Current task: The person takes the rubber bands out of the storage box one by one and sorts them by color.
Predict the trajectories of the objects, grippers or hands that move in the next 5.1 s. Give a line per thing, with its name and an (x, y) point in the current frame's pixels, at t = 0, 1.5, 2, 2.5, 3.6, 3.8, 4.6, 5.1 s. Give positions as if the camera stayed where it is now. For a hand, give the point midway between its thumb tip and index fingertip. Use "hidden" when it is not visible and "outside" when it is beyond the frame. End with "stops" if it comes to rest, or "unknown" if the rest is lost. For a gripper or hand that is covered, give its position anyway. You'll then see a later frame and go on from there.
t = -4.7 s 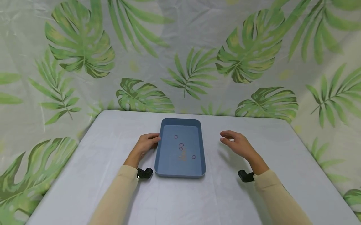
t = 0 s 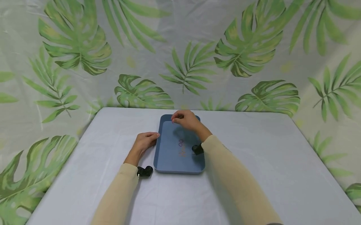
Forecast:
small red rubber band: (173, 121) (205, 121) (218, 127) (226, 129) (225, 128) (225, 129) stops
right hand: (175, 120) (206, 119) (219, 125) (228, 128) (226, 128) (226, 128) (227, 129) (229, 125)

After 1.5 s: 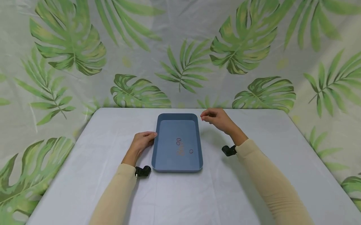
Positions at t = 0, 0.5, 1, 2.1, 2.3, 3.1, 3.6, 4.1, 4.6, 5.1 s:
small red rubber band: (202, 119) (215, 124) (223, 127) (222, 126) (222, 126) stops
right hand: (204, 117) (217, 123) (225, 125) (223, 125) (223, 125) (224, 126) (226, 122) (222, 119) (208, 119) (193, 130)

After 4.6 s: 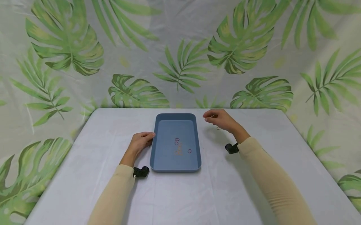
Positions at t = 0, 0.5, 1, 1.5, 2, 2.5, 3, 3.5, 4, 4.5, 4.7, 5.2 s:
small red rubber band: (190, 151) (190, 151) (190, 151) hidden hidden hidden hidden (181, 141) (182, 136) (194, 125) (199, 124) (210, 123)
right hand: (206, 118) (192, 130) (188, 141) (190, 147) (191, 149) (191, 149) (189, 148) (184, 141) (184, 135) (196, 124) (201, 123) (212, 121)

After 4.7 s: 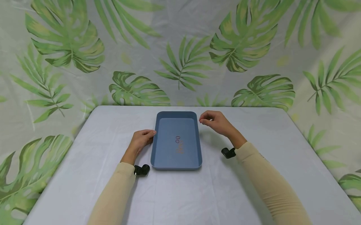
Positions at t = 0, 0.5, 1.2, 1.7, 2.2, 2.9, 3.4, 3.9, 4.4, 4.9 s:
small red rubber band: (200, 122) (212, 121) (228, 121) (229, 124) (227, 125) stops
right hand: (202, 121) (213, 119) (229, 118) (231, 121) (229, 124) (229, 124) (229, 124) (220, 116) (202, 117) (186, 123)

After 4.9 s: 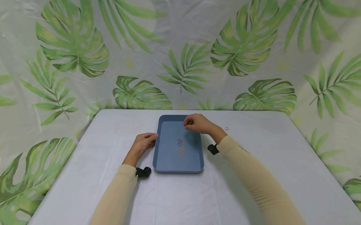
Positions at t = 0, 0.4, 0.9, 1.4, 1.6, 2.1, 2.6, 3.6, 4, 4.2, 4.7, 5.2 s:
small red rubber band: (180, 141) (180, 141) (180, 141) (180, 141) (180, 141) (179, 140) (180, 129) (210, 123) (219, 123) (223, 123) (231, 124) (234, 125)
right hand: (188, 126) (181, 130) (180, 134) (182, 138) (182, 139) (182, 139) (182, 129) (212, 122) (220, 122) (224, 122) (231, 123) (234, 125)

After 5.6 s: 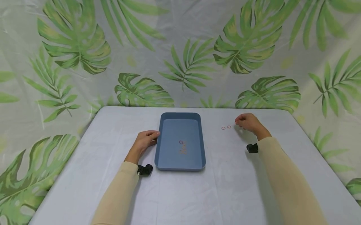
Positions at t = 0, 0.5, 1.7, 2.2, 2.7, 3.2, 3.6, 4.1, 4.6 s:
right hand: (237, 122) (237, 123) (238, 125) (230, 118) (205, 114) (188, 123) (181, 130) (183, 136) (183, 139)

